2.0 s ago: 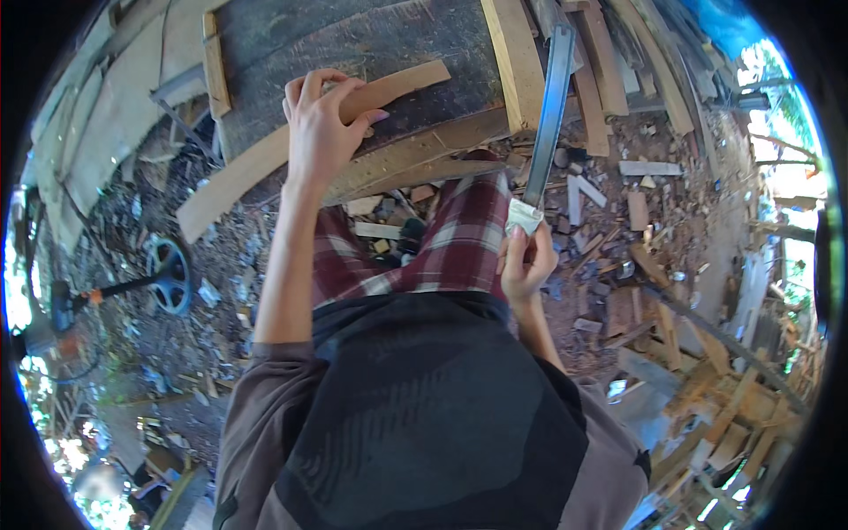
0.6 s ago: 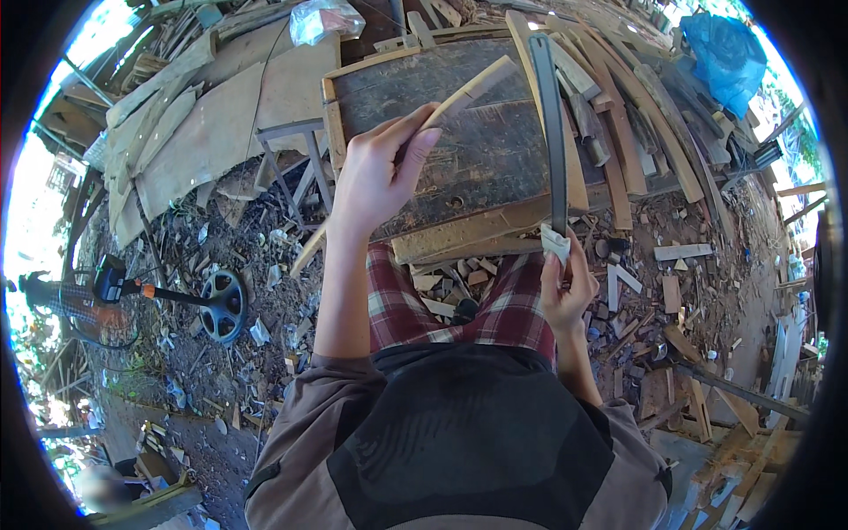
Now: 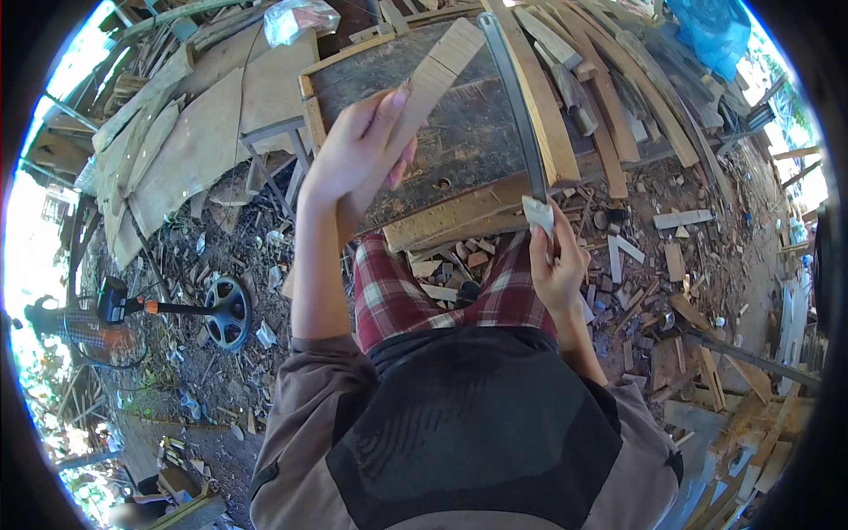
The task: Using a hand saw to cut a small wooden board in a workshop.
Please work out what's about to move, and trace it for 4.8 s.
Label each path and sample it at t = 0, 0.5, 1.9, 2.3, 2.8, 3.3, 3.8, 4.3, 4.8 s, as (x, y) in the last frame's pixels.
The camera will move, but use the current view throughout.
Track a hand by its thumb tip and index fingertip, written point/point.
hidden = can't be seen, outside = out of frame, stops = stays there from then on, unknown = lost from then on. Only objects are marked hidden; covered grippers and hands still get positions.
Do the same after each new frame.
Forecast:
long narrow wooden board: (378, 152) (368, 143) (369, 146) (367, 145) (371, 147) (373, 140) (371, 135) (368, 135) (365, 141)
hand saw blade with white wrapped grip: (523, 126) (491, 137) (477, 125) (473, 127) (452, 102) (458, 113) (472, 121) (478, 124) (445, 87)
left hand: (400, 93)/(417, 121) (429, 127)/(428, 112) (437, 113)/(437, 105) (432, 117)/(433, 103) (436, 117)/(429, 113) (441, 117)/(440, 111) (439, 105)/(436, 101) stops
right hand: (540, 227)/(547, 195) (509, 206)/(517, 179) (501, 186)/(505, 163) (499, 183)/(500, 160) (472, 150)/(472, 132) (483, 163)/(485, 140) (496, 173)/(498, 150) (508, 187)/(510, 165) (475, 124)/(477, 109)

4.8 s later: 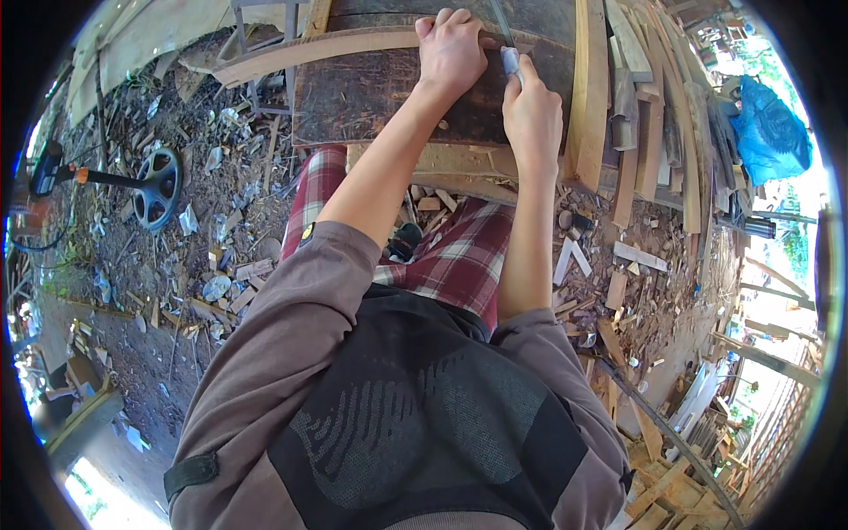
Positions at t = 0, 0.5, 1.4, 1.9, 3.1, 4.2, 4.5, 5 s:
hand saw blade with white wrapped grip: (502, 23) (522, 77) (505, 21) (511, 48) (508, 31) (510, 39) (503, 23) (519, 74)
right hand: (515, 78)/(523, 63) (530, 163)/(541, 140) (509, 88)/(521, 71) (510, 118)/(524, 101) (511, 89)/(518, 74) (520, 109)/(529, 92) (516, 89)/(523, 75) (524, 158)/(536, 137)

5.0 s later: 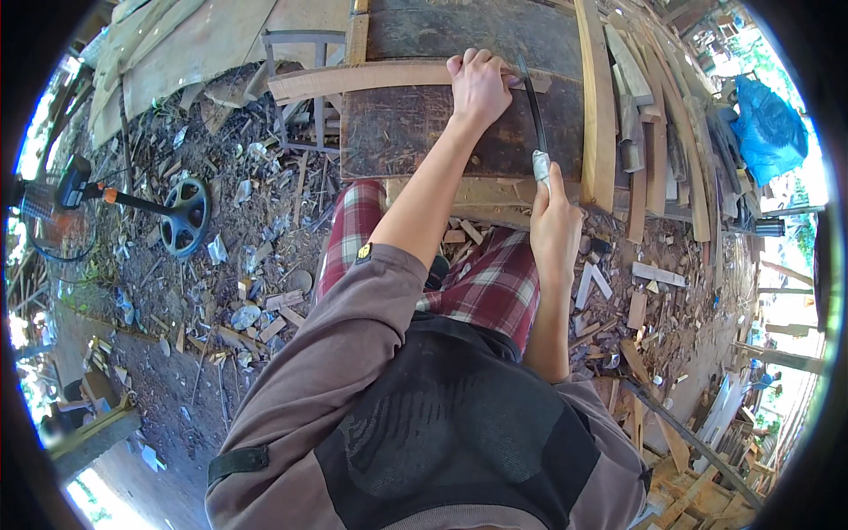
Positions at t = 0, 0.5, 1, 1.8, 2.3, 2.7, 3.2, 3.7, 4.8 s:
long narrow wooden board: (411, 73) (405, 76) (408, 74) (412, 78) (415, 86) (411, 98) (415, 102) (428, 98) (441, 90)
hand saw blade with white wrapped grip: (535, 110) (525, 81) (519, 65) (511, 56) (516, 63) (518, 83) (524, 94) (535, 98) (596, 124)
left hand: (507, 76)/(501, 72) (505, 76)/(503, 71) (505, 76)/(503, 73) (501, 78)/(503, 72) (496, 91)/(502, 78) (494, 110)/(500, 93) (492, 121)/(508, 102) (500, 122)/(511, 103) (503, 83)/(505, 66)
right hand: (545, 187)/(554, 167) (540, 149)/(547, 133) (534, 119)/(537, 106) (537, 104)/(533, 100) (540, 113)/(536, 103) (535, 136)/(535, 124) (537, 148)/(538, 138) (529, 163)/(542, 147) (559, 214)/(570, 191)

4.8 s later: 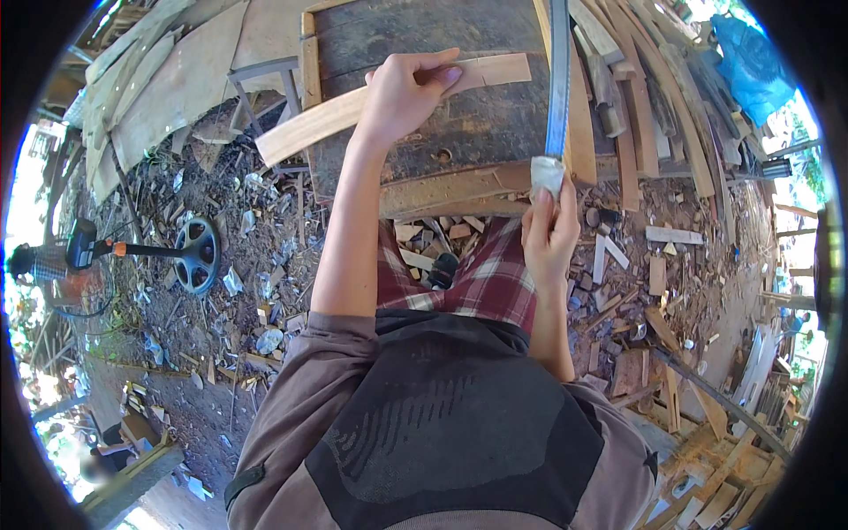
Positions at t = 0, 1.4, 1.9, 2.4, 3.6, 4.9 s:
long narrow wooden board: (391, 95) (362, 103) (357, 104) (359, 103) (359, 95) (364, 92)
hand saw blade with white wrapped grip: (558, 93) (496, 85) (471, 70) (465, 60) (468, 58) (476, 49)
left hand: (450, 73)/(450, 56) (451, 86)/(452, 76) (453, 88)/(452, 79) (453, 91)/(452, 83) (455, 73)/(455, 68) (462, 74)/(462, 74)
right hand: (537, 195)/(545, 169) (509, 163)/(520, 139) (478, 138)/(493, 115) (476, 117)/(483, 109) (481, 110)/(488, 103) (487, 101)/(495, 93)

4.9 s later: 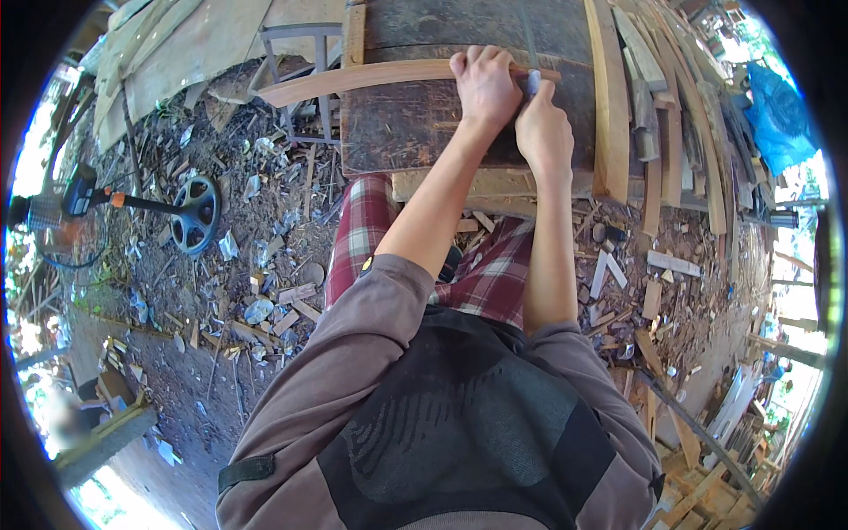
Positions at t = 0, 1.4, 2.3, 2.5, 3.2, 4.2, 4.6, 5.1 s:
hand saw blade with white wrapped grip: (531, 50) (544, 81) (536, 55) (537, 52) (546, 110) (542, 76) (541, 87) (539, 48)
left hand: (512, 72)/(511, 72) (514, 71)/(516, 61) (520, 73)/(518, 68) (514, 74)/(518, 70) (510, 65)/(512, 55) stops
right hand: (533, 104)/(542, 98) (545, 144)/(552, 138) (538, 103)/(547, 98) (537, 101)/(544, 96) (548, 189)/(556, 181) (545, 142)/(551, 133) (545, 159)/(554, 154) (540, 91)/(547, 85)

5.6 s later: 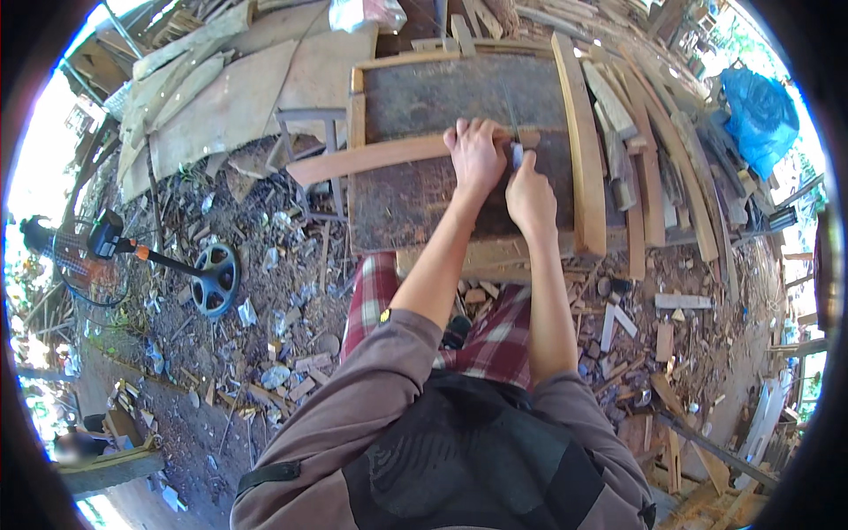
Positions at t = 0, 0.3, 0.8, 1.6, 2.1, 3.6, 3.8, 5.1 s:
hand saw blade with white wrapped grip: (513, 126) (515, 125) (524, 158) (522, 146) (513, 113) (525, 175) (521, 144) (523, 168)
right hand: (520, 172)/(525, 165) (522, 178)/(527, 169) (532, 222)/(540, 216) (531, 203)/(536, 194) (520, 153)/(525, 149) (534, 235)/(543, 230) (527, 194)/(533, 188) (534, 231)/(540, 225)

